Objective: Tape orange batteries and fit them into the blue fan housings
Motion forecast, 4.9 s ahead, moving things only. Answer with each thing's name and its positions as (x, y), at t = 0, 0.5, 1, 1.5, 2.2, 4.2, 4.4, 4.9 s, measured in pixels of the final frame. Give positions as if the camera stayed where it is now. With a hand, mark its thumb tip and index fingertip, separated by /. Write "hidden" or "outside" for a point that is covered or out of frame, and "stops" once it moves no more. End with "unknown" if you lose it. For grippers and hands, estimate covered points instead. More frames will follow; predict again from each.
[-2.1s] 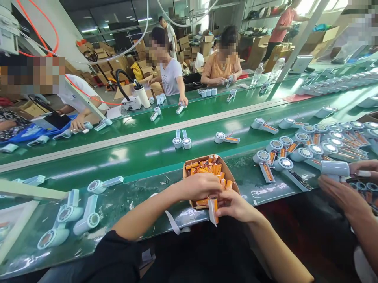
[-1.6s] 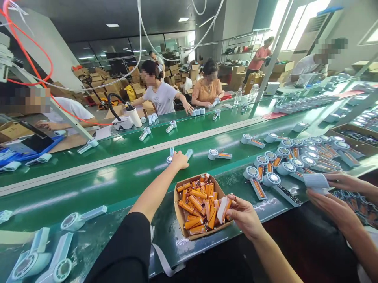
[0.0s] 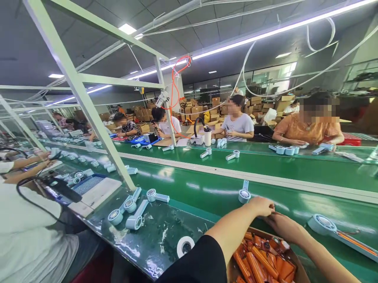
white tape roll: (185, 247) (181, 260) (185, 255) (189, 249) (214, 269) (198, 245) stops
blue fan housing: hidden (272, 213) (338, 234) stops
blue fan housing: (245, 193) (245, 193) (245, 193) (245, 193) (245, 193) (250, 212) (249, 211) (253, 214)
orange battery: hidden hidden hidden hidden (234, 268) (311, 246) (259, 207) (256, 211)
left hand: (274, 211)/(276, 211) (194, 260)/(196, 246) unknown
right hand: (265, 219)/(262, 221) (276, 221)/(272, 220) (238, 276)/(232, 270) outside (236, 274)/outside (295, 242)/(297, 229) (256, 208)/(253, 199) (257, 215)/(254, 206)

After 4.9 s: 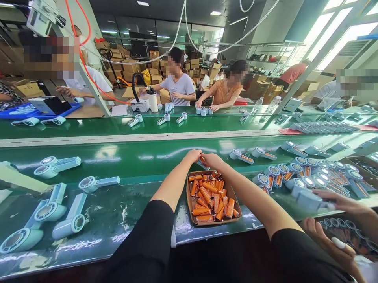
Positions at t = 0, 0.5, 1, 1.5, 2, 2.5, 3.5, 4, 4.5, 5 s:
white tape roll: (163, 206) (163, 206) (163, 206) (164, 203) (163, 210) (184, 217) (159, 210) stops
blue fan housing: (201, 164) (204, 160) (208, 157) (238, 160) stops
blue fan housing: (97, 183) (97, 183) (97, 183) (97, 183) (97, 183) (97, 183) (97, 183) (125, 171) (189, 161) (191, 160)
orange battery: (203, 160) (209, 159) (215, 158) (244, 160) stops
orange battery: hidden hidden hidden hidden hidden (207, 215) (236, 204) (258, 203) (206, 156) (195, 159)
left hand: (203, 159)/(200, 155) (205, 156)/(203, 154) (188, 164)/(187, 162) (157, 213)/(163, 209) (159, 222)/(166, 212) (175, 224)/(184, 221) (146, 210)/(147, 203) (127, 172)/(124, 177) (184, 163)/(183, 162) (190, 158)/(187, 156)
right hand: (202, 163)/(200, 158) (205, 165)/(203, 161) (212, 160)/(208, 155) (183, 205)/(180, 199) (190, 231)/(191, 236) (204, 198)/(200, 187) (243, 190)/(251, 183) (247, 200)/(251, 190) (196, 158)/(197, 153) (190, 165)/(187, 161)

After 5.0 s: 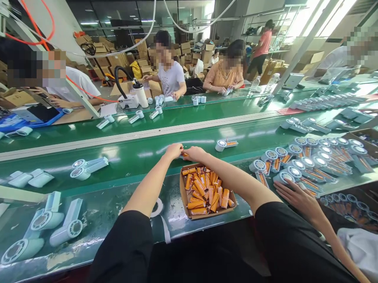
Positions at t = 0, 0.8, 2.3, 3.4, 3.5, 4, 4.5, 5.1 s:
white tape roll: (157, 208) (151, 213) (183, 218) (151, 208) (144, 209) stops
blue fan housing: (182, 156) (194, 158) stops
blue fan housing: (87, 170) (87, 170) (87, 170) (87, 170) (87, 170) (155, 160) (180, 162) (179, 161)
orange battery: (185, 155) (201, 161) stops
orange battery: hidden hidden (194, 221) (269, 177) (258, 185) (241, 176) (185, 155) (185, 160)
left hand: (185, 152)/(182, 150) (149, 224)/(151, 220) (176, 222)/(190, 218) (158, 216)/(158, 208) (134, 190)/(135, 186) (156, 166)/(158, 165) (181, 157)/(181, 158) (186, 155)/(183, 153)
right hand: (185, 160)/(182, 156) (222, 210)/(220, 213) (193, 223)/(194, 220) (268, 171)/(269, 172) (263, 178)/(264, 180) (241, 177)/(248, 170) (185, 158)/(183, 152) (185, 164)/(185, 162)

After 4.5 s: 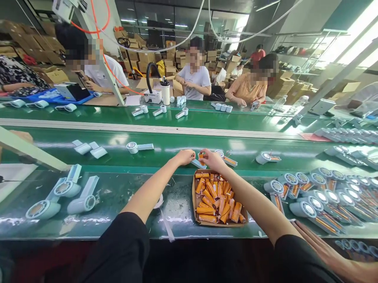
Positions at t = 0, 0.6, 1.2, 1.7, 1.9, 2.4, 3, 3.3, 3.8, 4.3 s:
white tape roll: (158, 200) (156, 200) (154, 199) (168, 199) (171, 203) (185, 205) (186, 210) (186, 203) (157, 193) (156, 193)
blue fan housing: (197, 163) (195, 162) (243, 162) stops
blue fan housing: (138, 147) (138, 147) (138, 147) (138, 147) (138, 147) (138, 147) (138, 147) (138, 147) (138, 147) (183, 153)
orange battery: (201, 156) (199, 162) (248, 158) stops
orange battery: hidden hidden hidden hidden hidden (220, 187) (204, 219) (208, 208) (277, 209) (282, 215)
left hand: (194, 158)/(194, 159) (199, 157)/(197, 155) (153, 207)/(156, 202) (167, 211)/(173, 204) (167, 213)/(174, 205) (178, 216)/(188, 209) (180, 218)/(192, 216) (193, 215)/(195, 207) (159, 183)/(159, 179) (177, 155)/(177, 153)
right hand: (199, 160)/(198, 154) (197, 166)/(197, 164) (248, 218)/(243, 219) (184, 257)/(187, 263) (203, 204)/(202, 202) (214, 181)/(210, 175) (197, 217)/(192, 201) (202, 203)/(201, 194) (275, 203)/(279, 195) (271, 210)/(271, 195)

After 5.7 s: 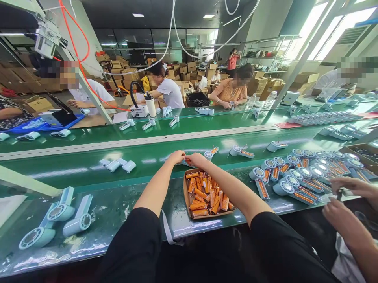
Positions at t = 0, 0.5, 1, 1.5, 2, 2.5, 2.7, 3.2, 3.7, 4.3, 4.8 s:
white tape roll: hidden hidden hidden (146, 211) (154, 207) (175, 210) (178, 209) (180, 213) (184, 213) (165, 201) (165, 201)
blue fan housing: (184, 162) (186, 162) (190, 157) (195, 163) stops
blue fan housing: (127, 165) (127, 165) (127, 165) (127, 165) (127, 165) (127, 165) (127, 165) (127, 165) (127, 165) (156, 159) (192, 165)
orange battery: (189, 161) (192, 162) (196, 163) (201, 165) stops
orange battery: hidden hidden hidden hidden hidden hidden hidden (193, 201) (198, 195) (224, 181) (213, 158)

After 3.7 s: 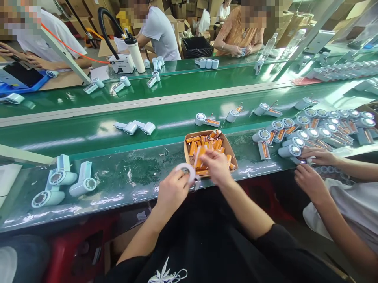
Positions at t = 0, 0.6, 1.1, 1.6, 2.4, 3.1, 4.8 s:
white tape roll: (185, 174) (165, 164) (165, 164) (165, 164) (165, 164) hidden hidden
blue fan housing: (145, 127) (150, 122) (192, 129) (190, 127) (191, 127) hidden (213, 116)
orange battery: (200, 157) (228, 143) (217, 120) (200, 119) hidden hidden (220, 117)
left hand: (186, 180)/(187, 176) (160, 126)/(153, 125) (179, 132)/(188, 129) (188, 131)/(187, 129) (194, 123)/(191, 121) (198, 119)/(195, 117) unknown
right hand: (207, 147)/(210, 146) (227, 144)/(226, 139) (214, 119)/(216, 107) (197, 118)/(197, 114) (193, 126)/(193, 126) (198, 122)/(197, 122) (227, 144)/(229, 152)

